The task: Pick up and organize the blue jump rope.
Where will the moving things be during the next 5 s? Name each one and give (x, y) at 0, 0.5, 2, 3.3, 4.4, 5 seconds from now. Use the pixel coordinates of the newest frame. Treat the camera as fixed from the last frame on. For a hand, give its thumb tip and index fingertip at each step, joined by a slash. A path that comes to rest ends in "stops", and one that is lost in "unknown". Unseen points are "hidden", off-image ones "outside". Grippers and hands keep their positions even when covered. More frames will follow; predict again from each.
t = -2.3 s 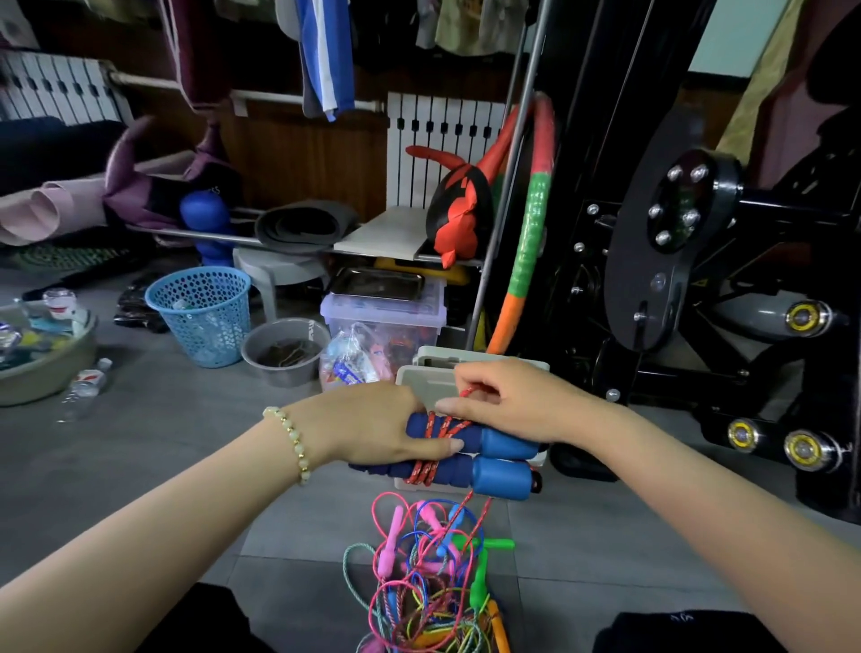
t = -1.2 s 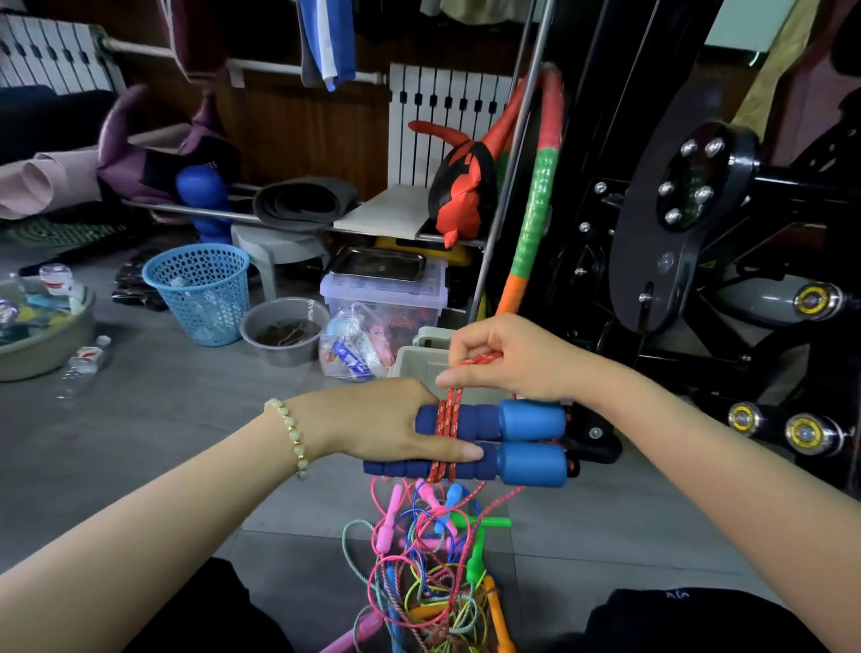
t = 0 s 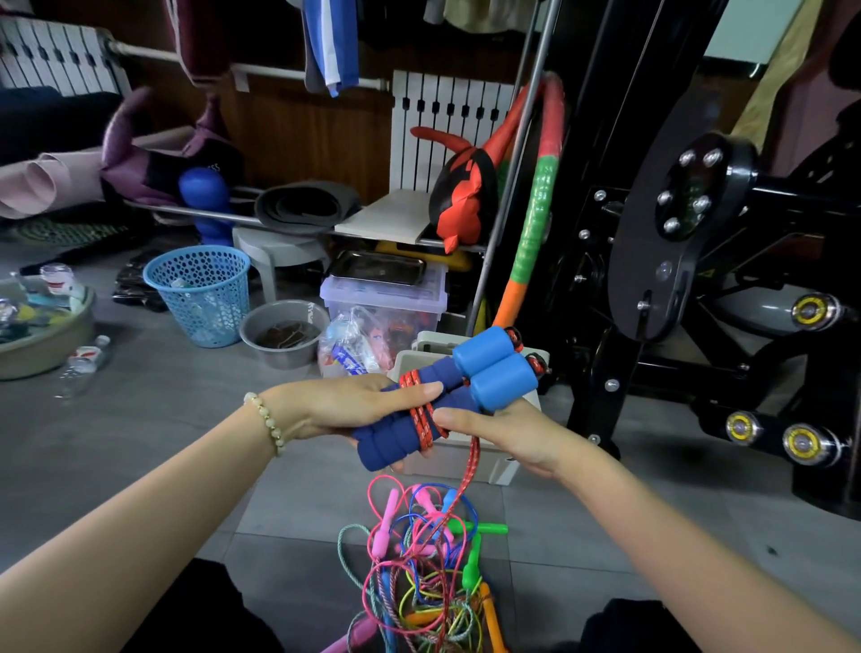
blue-handled jump rope with red cord: (441, 401) (389, 369) (458, 436) (413, 382) (434, 377) (436, 444)
left hand: (447, 382)/(435, 434) (396, 350)/(395, 376) (478, 420)/(442, 432) (431, 370)/(416, 373) (469, 399)/(444, 359) (461, 450)/(455, 408)
right hand: (433, 417)/(420, 393) (437, 408)/(436, 411) (441, 392)/(446, 371) (441, 394)/(432, 385) (438, 338)/(461, 361) (443, 425)/(454, 418)

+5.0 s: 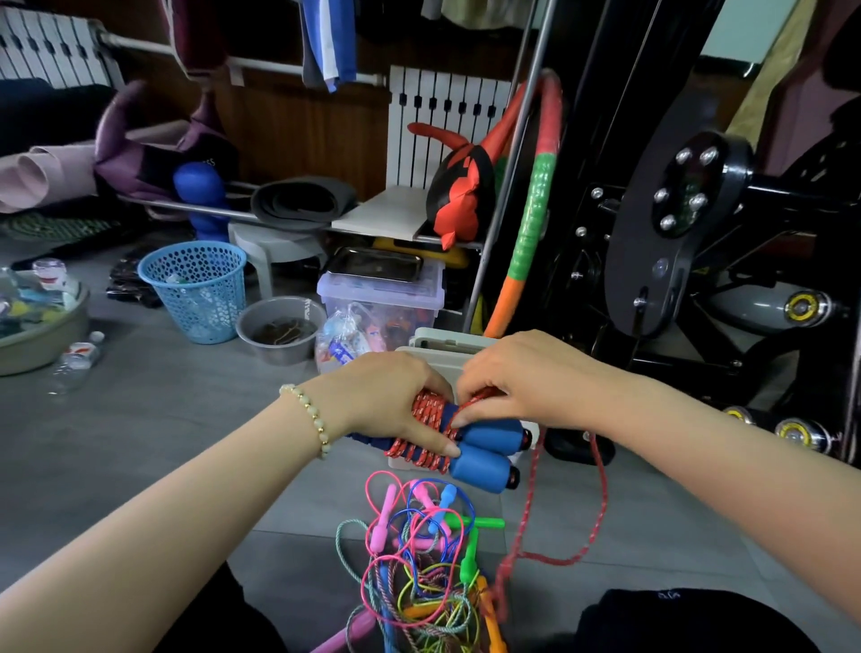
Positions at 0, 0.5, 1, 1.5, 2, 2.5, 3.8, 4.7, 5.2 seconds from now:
blue-handled jump rope with red cord: (437, 438) (433, 444) (441, 422) (431, 415) (389, 371) (433, 391) (414, 413) (445, 418) (426, 385)
left hand: (462, 443)/(456, 402) (462, 434)/(420, 436) (458, 383)/(459, 425) (461, 380)/(436, 402) (391, 337)/(388, 361) (461, 366)/(425, 378) (433, 364)/(400, 414) (465, 363)/(450, 420) (443, 354)/(440, 371)
right hand: (445, 419)/(456, 411) (449, 395)/(447, 375) (446, 427)/(420, 390) (431, 426)/(430, 403) (457, 396)/(442, 425) (445, 362)/(453, 376) (464, 365)/(464, 333) (449, 420)/(433, 392) (451, 392)/(444, 382)

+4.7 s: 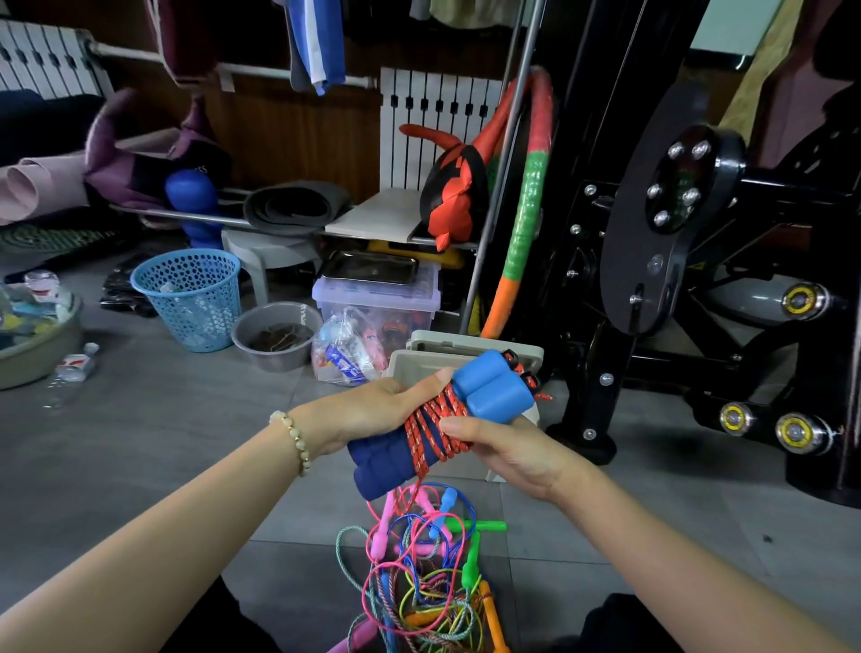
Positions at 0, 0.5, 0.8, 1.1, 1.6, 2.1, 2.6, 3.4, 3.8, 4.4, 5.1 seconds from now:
blue-handled jump rope with red cord: (437, 425) (417, 391) (378, 380) (336, 376) (441, 391) (431, 417) (405, 376) (435, 430) (442, 448) (431, 418) (438, 433)
left hand: (456, 369)/(444, 426) (435, 359)/(432, 376) (391, 349)/(383, 374) (347, 343)/(341, 370) (457, 356)/(441, 394) (458, 373)/(427, 422) (408, 335)/(413, 358) (462, 451)/(425, 414) (470, 451)/(425, 426) (440, 376)/(417, 423) (446, 384)/(450, 426)
right hand: (440, 429)/(424, 399) (443, 398)/(436, 388) (461, 404)/(457, 429) (499, 391)/(512, 436) (438, 406)/(428, 380) (428, 423)/(411, 389) (423, 409)/(421, 397) (429, 415)/(439, 411) (431, 433)/(454, 414) (455, 395)/(453, 377) (427, 444)/(421, 407)

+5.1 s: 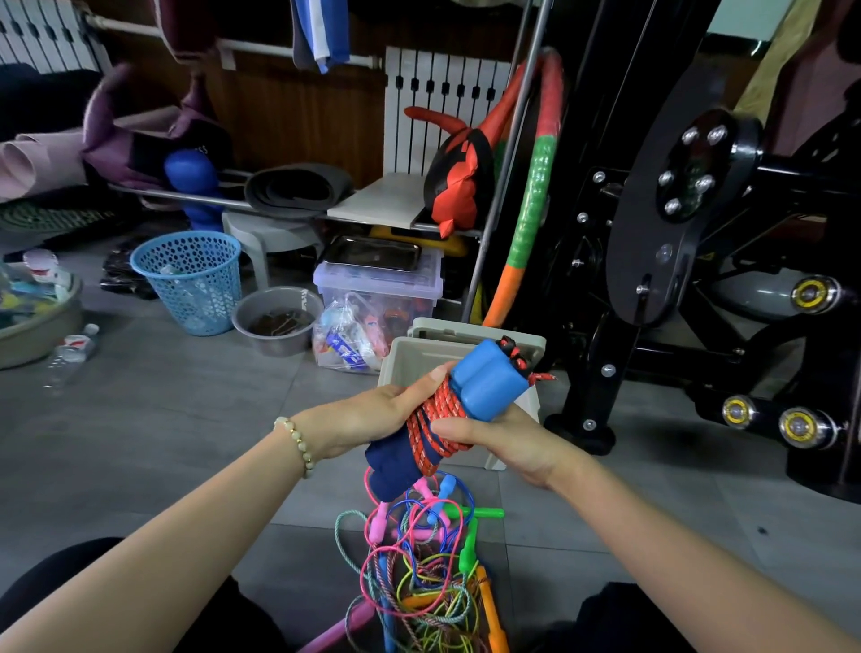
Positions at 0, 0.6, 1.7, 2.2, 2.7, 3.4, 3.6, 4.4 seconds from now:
blue-handled jump rope with red cord: (440, 420) (439, 421) (423, 409) (431, 421) (429, 453) (433, 453) (438, 454) (421, 440)
left hand: (449, 371)/(453, 413) (447, 361)/(450, 412) (427, 366)/(460, 399) (430, 375)/(448, 379) (432, 418)/(432, 420) (429, 402)/(424, 404) (426, 411)/(425, 403) (413, 400)/(432, 406)
right hand: (429, 431)/(423, 393) (427, 430)/(424, 401) (429, 386)/(431, 376) (438, 378)/(448, 383) (449, 396)/(439, 413) (436, 408)/(431, 407) (435, 404)/(429, 403) (424, 418)/(433, 407)

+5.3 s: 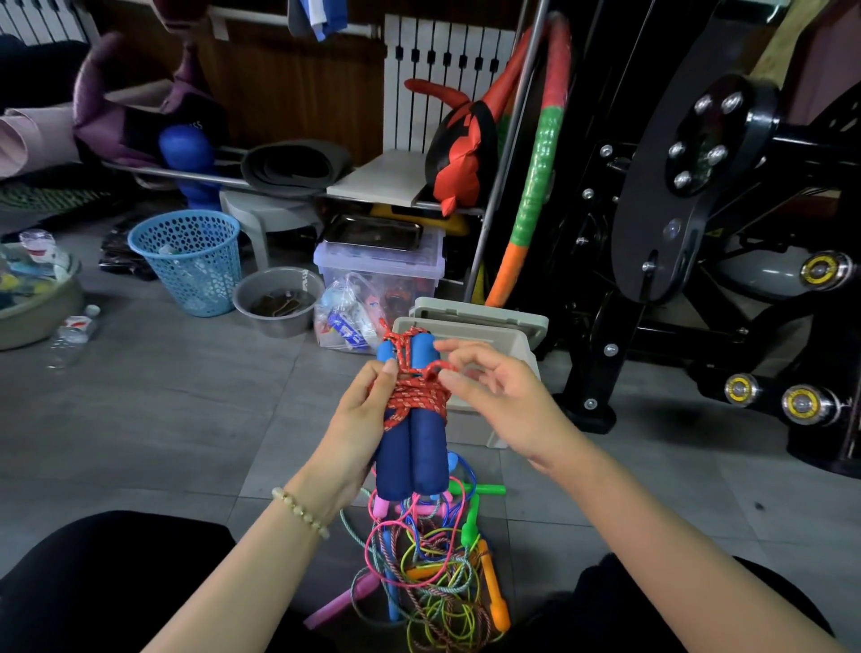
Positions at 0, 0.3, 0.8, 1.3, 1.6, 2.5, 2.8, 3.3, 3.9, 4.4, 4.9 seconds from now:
blue-handled jump rope with red cord: (413, 407) (414, 401) (422, 404) (420, 414) (424, 415) (419, 412) (409, 408) (402, 406) (403, 399) (425, 368) (525, 362)
left hand: (396, 360)/(409, 382) (399, 355)/(414, 371) (431, 375)/(437, 383) (431, 386)/(434, 397) (437, 390)/(424, 381) (415, 373)/(411, 354) (404, 371)/(401, 364) (385, 361)/(400, 376) (422, 355)/(407, 372) (426, 323)/(420, 336) (488, 320)/(520, 339)
right hand: (437, 378)/(442, 379) (504, 334)/(494, 336) (439, 366)/(424, 359) (436, 384)/(424, 377) (437, 380)/(431, 380) (433, 377)/(426, 362) (419, 399)/(417, 383) (402, 414)/(409, 419) (413, 419)/(416, 424) (459, 378)/(453, 375) (506, 346)/(519, 340)

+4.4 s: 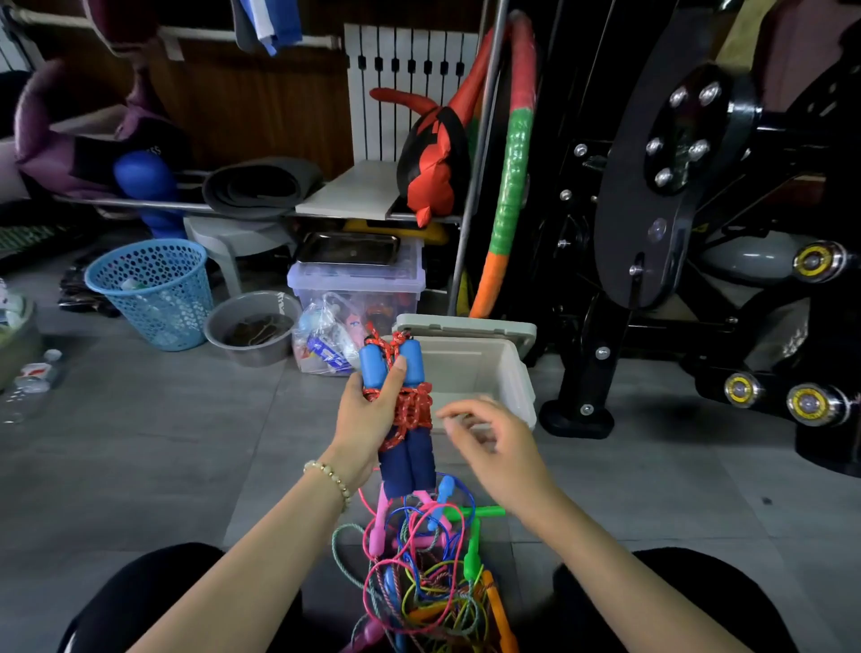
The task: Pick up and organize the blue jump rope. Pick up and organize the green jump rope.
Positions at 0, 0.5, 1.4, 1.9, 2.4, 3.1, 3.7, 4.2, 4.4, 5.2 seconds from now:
blue-handled jump rope with red cord: (401, 413) (514, 387) (557, 503) (551, 503) (552, 523) stops
green-handled jump rope: (475, 524) (475, 524) (475, 524) (495, 489) (487, 389) (296, 385) (418, 415) (301, 339) (402, 455) (343, 267)
left hand: (402, 357)/(397, 370) (471, 342)/(508, 358) (494, 494)/(487, 486) (513, 488)/(500, 484) (484, 359)/(467, 355) (251, 290)/(297, 341) (510, 395)/(519, 403) (330, 241)/(337, 264) (473, 429)/(483, 410) (385, 193)/(398, 224)
right hand: (442, 419)/(434, 418) (493, 368)/(507, 359) (558, 486)/(564, 492) (556, 482)/(571, 477) (506, 418)/(506, 434) (460, 458)/(452, 476) (505, 203)/(480, 259) (458, 456)/(436, 471) (486, 307)/(465, 313) (499, 386)/(485, 403)

